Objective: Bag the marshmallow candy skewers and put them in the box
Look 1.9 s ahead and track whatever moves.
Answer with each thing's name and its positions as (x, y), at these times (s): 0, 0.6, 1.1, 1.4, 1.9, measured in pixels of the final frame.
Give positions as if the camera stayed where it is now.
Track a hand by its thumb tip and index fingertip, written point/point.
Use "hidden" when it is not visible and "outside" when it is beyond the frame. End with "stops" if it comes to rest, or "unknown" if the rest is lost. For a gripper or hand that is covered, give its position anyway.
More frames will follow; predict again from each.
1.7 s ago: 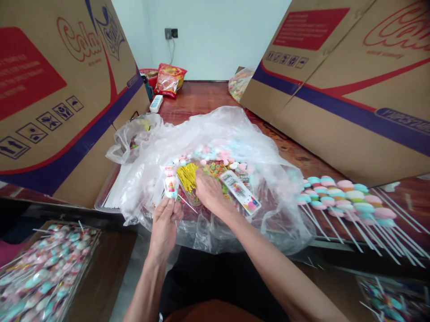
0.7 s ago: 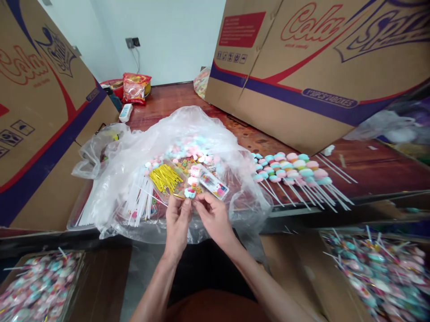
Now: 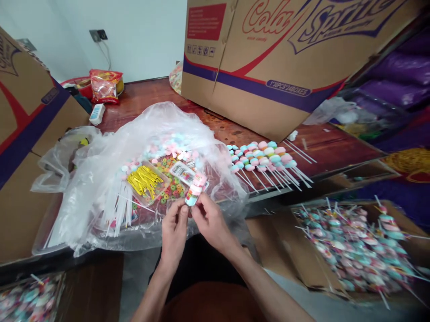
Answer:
bagged marshmallow skewer: (196, 190) (204, 182) (261, 206) (277, 206) hidden
left hand: (190, 205)/(189, 204) (207, 206)/(201, 206) (251, 202)/(249, 215) (297, 232)/(281, 232) (293, 249)/(274, 241)
right hand: (192, 205)/(195, 210) (213, 210)/(203, 209) (268, 211)/(265, 218) (293, 236)/(282, 240) (340, 258)/(330, 259)

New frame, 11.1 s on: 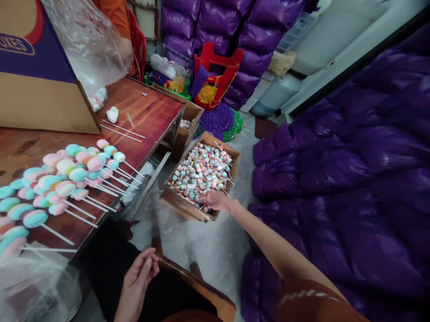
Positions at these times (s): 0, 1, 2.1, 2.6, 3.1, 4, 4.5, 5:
left hand: (151, 257)/(154, 250) (153, 256)/(155, 249) outside/(110, 304) outside outside unknown

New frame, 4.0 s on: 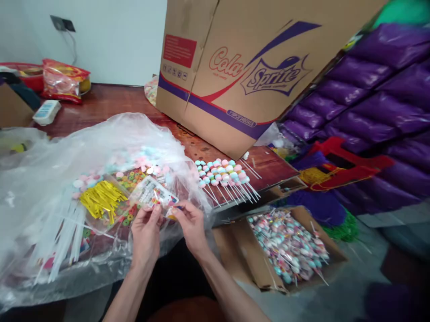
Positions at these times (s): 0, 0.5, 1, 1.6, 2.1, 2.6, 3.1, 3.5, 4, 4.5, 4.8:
clear printed candy bag: (154, 198) (167, 198) (166, 189) (160, 191) (163, 192) (162, 196) (162, 198) (161, 200) (159, 201) (159, 204) (160, 206)
pastel marshmallow skewer: hidden hidden (236, 175) (200, 190) (191, 203) (176, 205) (172, 208) (168, 206) (164, 207) stops
left hand: (161, 207)/(154, 209) (170, 201)/(163, 203) (167, 193)/(160, 198) (155, 189)/(155, 190) (157, 190)/(153, 195) (156, 193)/(155, 197) (164, 195)/(164, 197) (165, 198)/(168, 199) (158, 195)/(161, 199) (162, 198)/(163, 201) (160, 198)/(162, 204)
right hand: (172, 209)/(172, 211) (188, 200)/(191, 214) (234, 186)/(231, 186) (223, 205)/(219, 207) (220, 214)/(214, 216) (201, 220)/(197, 224) (190, 225)/(186, 233) (183, 223)/(179, 230) (181, 225)/(174, 226) (183, 224)/(173, 219) (186, 226)/(175, 219)

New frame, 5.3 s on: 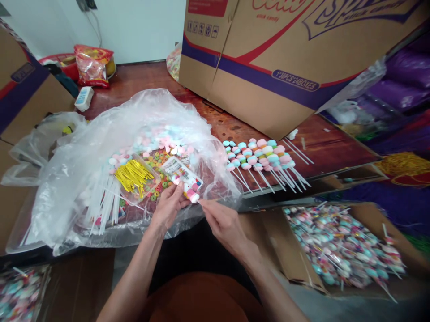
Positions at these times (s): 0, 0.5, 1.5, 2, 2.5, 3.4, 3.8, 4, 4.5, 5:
clear printed candy bag: (183, 186) (184, 187) (183, 186) (181, 186) (183, 182) stops
pastel marshmallow skewer: (187, 191) (189, 192) (187, 189) (184, 188) (185, 183) stops
left hand: (185, 182)/(189, 186) (190, 186)/(189, 189) (189, 185)/(191, 187) (187, 182)/(189, 183) (181, 179)/(181, 178) (191, 189)/(190, 187) (189, 189)/(189, 189) (189, 192)/(188, 192) (186, 192)/(185, 197) (186, 188)/(187, 194)
right hand: (207, 208)/(196, 202) (210, 204)/(200, 201) (202, 203)/(190, 195) (197, 203)/(190, 194) (201, 196)/(193, 193) (204, 197)/(195, 194) (204, 197)/(195, 194) (203, 197)/(195, 194) (204, 200)/(194, 195) (202, 202)/(192, 194)

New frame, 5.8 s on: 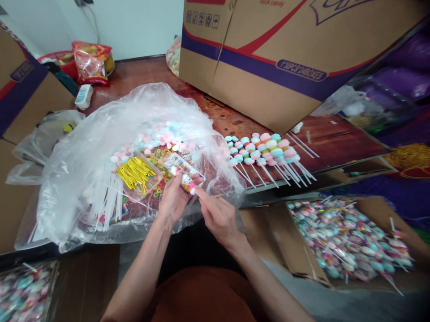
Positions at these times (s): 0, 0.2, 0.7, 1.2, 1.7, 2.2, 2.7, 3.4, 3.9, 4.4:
clear printed candy bag: (182, 178) (182, 179) (181, 178) (182, 177) (181, 181) (183, 182) (180, 172) (169, 175) (154, 177) (87, 192)
pastel marshmallow skewer: (185, 181) (184, 181) (183, 180) (184, 179) (182, 183) (184, 183) (181, 173) (170, 176) (155, 178) (87, 194)
left hand: (183, 168)/(188, 174) (179, 169)/(184, 174) (183, 172)/(193, 177) (184, 172)/(189, 176) (187, 177)/(188, 178) (192, 179)/(192, 179) (194, 180)/(199, 181) (185, 180)/(190, 182) (163, 195)/(176, 185) (94, 204)/(101, 214)
right hand: (203, 201)/(193, 188) (204, 202)/(193, 190) (201, 200)/(188, 187) (203, 195)/(197, 185) (200, 202)/(190, 191) (201, 200)/(197, 200) (198, 199)/(196, 208) (193, 203)/(191, 212) (168, 195)/(173, 211) (139, 183)/(138, 182)

